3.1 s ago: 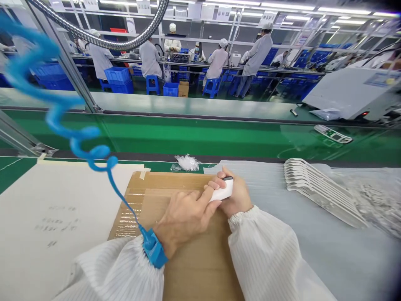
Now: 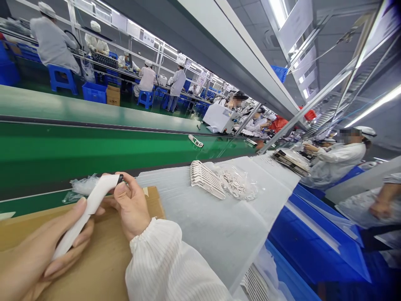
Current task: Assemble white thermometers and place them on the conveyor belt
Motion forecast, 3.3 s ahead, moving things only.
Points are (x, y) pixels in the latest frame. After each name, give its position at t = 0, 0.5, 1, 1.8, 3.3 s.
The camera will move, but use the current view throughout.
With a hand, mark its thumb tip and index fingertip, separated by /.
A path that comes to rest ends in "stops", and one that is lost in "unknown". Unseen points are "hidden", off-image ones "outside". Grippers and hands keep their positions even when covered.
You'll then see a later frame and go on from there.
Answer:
white thermometer with black tip: (89, 208) (90, 212) (93, 212) (95, 210) outside
right hand: (119, 181)/(116, 175) (118, 183)/(119, 177) (115, 186)/(119, 176) (120, 181)/(121, 175) (104, 192)/(115, 178)

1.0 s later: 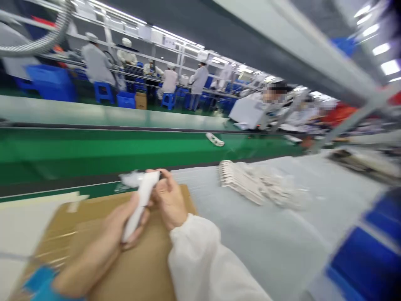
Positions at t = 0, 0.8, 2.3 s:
white thermometer with black tip: (142, 201) (144, 200) (51, 150)
right hand: (159, 181)/(158, 172) (162, 177)/(160, 171) (147, 185)/(153, 174)

